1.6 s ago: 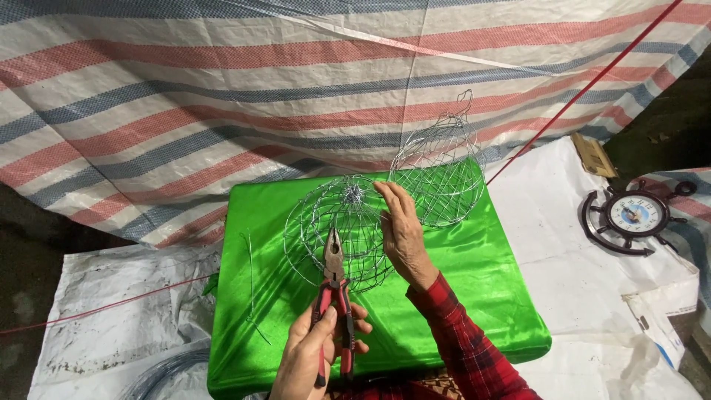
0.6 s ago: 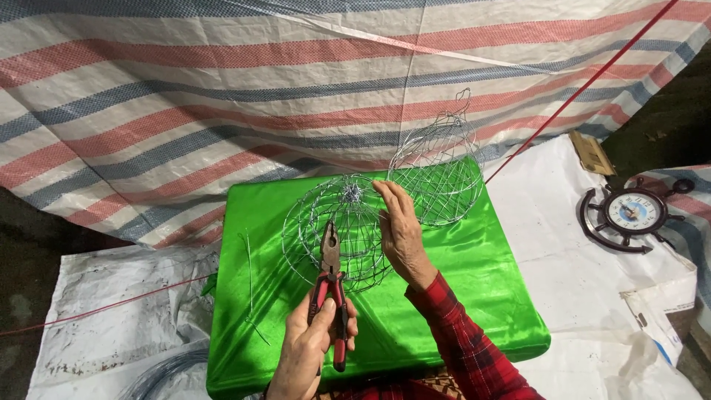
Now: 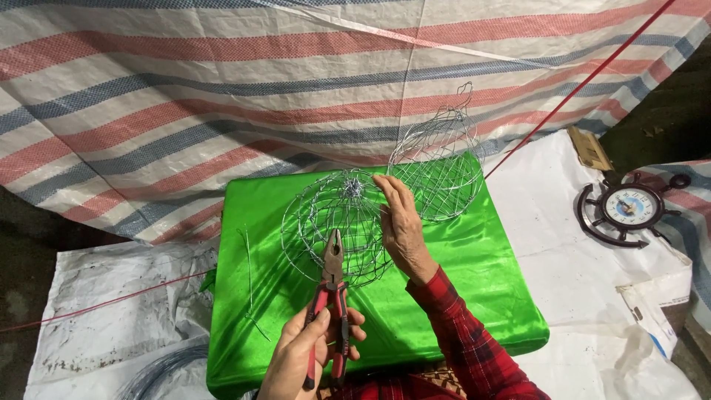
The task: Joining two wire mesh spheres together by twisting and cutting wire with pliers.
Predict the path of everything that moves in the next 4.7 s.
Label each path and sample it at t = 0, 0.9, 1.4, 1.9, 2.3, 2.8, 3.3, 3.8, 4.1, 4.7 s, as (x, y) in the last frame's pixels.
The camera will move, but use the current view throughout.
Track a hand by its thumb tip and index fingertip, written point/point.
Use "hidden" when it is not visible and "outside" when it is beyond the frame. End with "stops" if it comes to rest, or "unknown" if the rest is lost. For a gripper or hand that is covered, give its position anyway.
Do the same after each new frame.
red and black pliers: (331, 289) (329, 280) (317, 295) (302, 289) (293, 291) (283, 285) (303, 287) (326, 294) (333, 293) (336, 292)
wire mesh sphere with twisted knot: (339, 229) (338, 226) (339, 227) (335, 227) (339, 228) (356, 235) stops
left hand: (325, 315)/(346, 294) (327, 306)/(342, 285) (310, 321)/(332, 300) (300, 315)/(317, 291) (290, 317)/(307, 290) (280, 312)/(297, 286) (298, 316)/(315, 290) (321, 319)/(340, 299) (326, 318)/(347, 300) (327, 315)/(350, 300)
right hand: (385, 207)/(376, 177) (382, 207)/(374, 175) (383, 206)/(375, 176) (383, 211)/(373, 179) (381, 207)/(375, 177) (387, 193)/(373, 168) (408, 210)/(398, 170) (378, 219)/(384, 178) stops

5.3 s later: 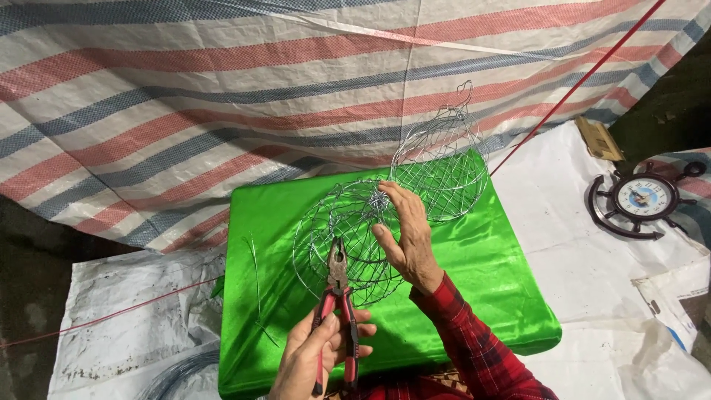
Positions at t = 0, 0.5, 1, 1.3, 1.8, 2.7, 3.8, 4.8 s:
red and black pliers: (337, 294) (335, 292) (333, 292) (333, 295) (323, 300) (311, 292) (312, 293) (300, 293)
left hand: (331, 321)/(349, 302) (332, 316)/(349, 297) (330, 315)/(346, 292) (327, 320)/(345, 300) (318, 325)/(334, 305) (305, 313)/(320, 299) (312, 320)/(319, 306) (297, 318)/(309, 302)

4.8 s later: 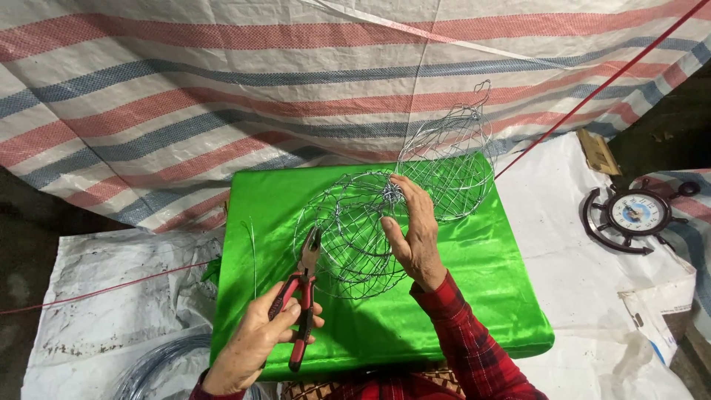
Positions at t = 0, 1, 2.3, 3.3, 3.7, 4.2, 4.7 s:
red and black pliers: (303, 282) (296, 262) (295, 263) (302, 268) (290, 271) (325, 273) (344, 275)
wire mesh sphere with twisted knot: (354, 236) (355, 235) (355, 234) (355, 235) (358, 235) (359, 235) (379, 233)
left hand: (300, 308)/(311, 292) (292, 284)/(303, 269) (288, 285)/(301, 268) (295, 289)/(308, 275) (281, 293)/(295, 275) (316, 298)/(334, 278) (349, 305)/(357, 286)
right hand: (385, 219)/(392, 180) (385, 219)/(392, 180) (383, 218)/(390, 180) (384, 218)/(390, 180) (384, 217)/(390, 179) (386, 217)/(392, 178) (391, 303)/(376, 288)

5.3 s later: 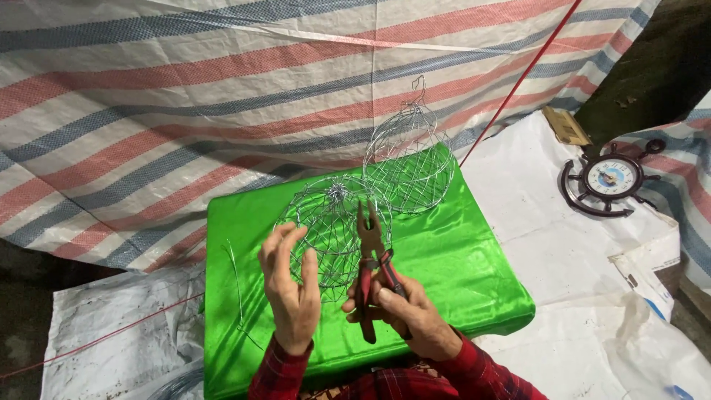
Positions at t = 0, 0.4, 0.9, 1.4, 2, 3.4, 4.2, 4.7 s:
red and black pliers: (374, 261) (402, 246) (408, 247) (406, 251) (372, 262) (357, 254) stops
wire mesh sphere with twisted knot: (333, 236) (329, 235) (330, 232) (322, 220) (297, 229) (290, 232) stops
left hand: (311, 251)/(306, 232) (323, 221)/(308, 214) (319, 207)/(306, 188) (282, 200)/(276, 178) (269, 212)/(269, 181) (311, 204)/(275, 189) stops
right hand: (379, 295)/(361, 285) (407, 274)/(391, 270) (411, 272)/(394, 262) (410, 278)/(392, 264) (376, 287)/(362, 282) (358, 274)/(351, 265) (354, 276)/(350, 271) (359, 270)/(353, 265)

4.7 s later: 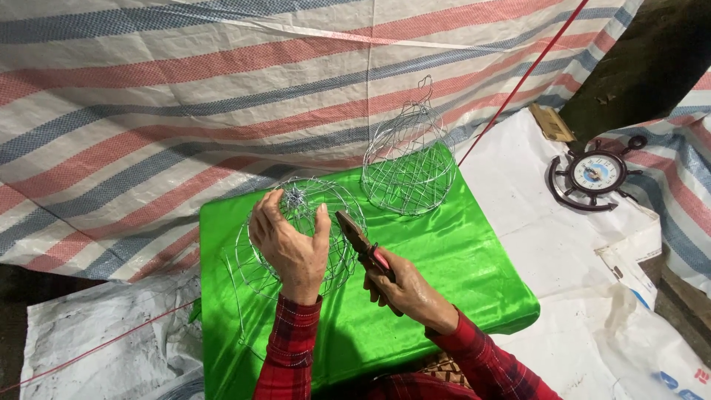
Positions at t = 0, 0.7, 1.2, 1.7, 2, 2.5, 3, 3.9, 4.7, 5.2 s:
red and black pliers: (368, 254) (384, 262) (387, 258) (376, 269) (372, 262) (371, 263) (376, 273) (375, 273) (390, 277) (383, 273)
right hand: (370, 273)/(364, 268) (384, 281)/(378, 281) (389, 277)/(384, 276) (376, 288)/(372, 289) (369, 281)/(362, 275) (373, 285)/(366, 278) (373, 291)/(363, 284) (372, 292)/(364, 280) (387, 293)/(382, 287) (385, 289)/(376, 285)

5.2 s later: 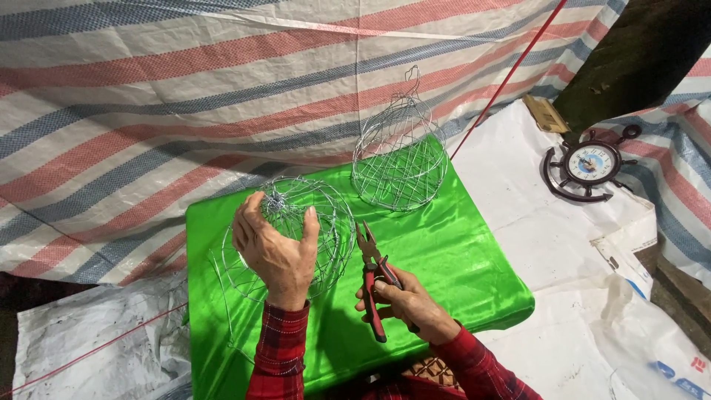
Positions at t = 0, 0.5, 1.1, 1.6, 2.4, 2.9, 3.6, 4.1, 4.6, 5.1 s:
red and black pliers: (375, 270) (378, 268) (379, 265) (377, 263) (378, 259) (382, 269) (401, 249) (363, 178) (360, 183) (391, 202)
wire mesh sphere with twisted knot: (289, 238) (289, 238) (289, 237) (288, 239) (287, 238) (289, 238) (295, 232) (295, 236) (294, 232) (270, 223)
left hand: (310, 207)/(266, 194) (311, 208)/(265, 194) (309, 211)/(264, 194) (307, 211)/(263, 195) (308, 209)/(261, 191) (320, 216)/(259, 199) (319, 228)/(257, 216) (314, 219)/(269, 217) (288, 218)/(254, 211) (233, 218)/(210, 224)
right hand: (377, 287)/(369, 282) (378, 284)/(368, 276) (380, 281)/(372, 278) (378, 279)/(373, 278) (379, 271)/(371, 267) (384, 280)/(376, 277) (399, 264)/(389, 257) (361, 187)/(356, 180) (362, 196)/(351, 189) (392, 216)/(380, 202)

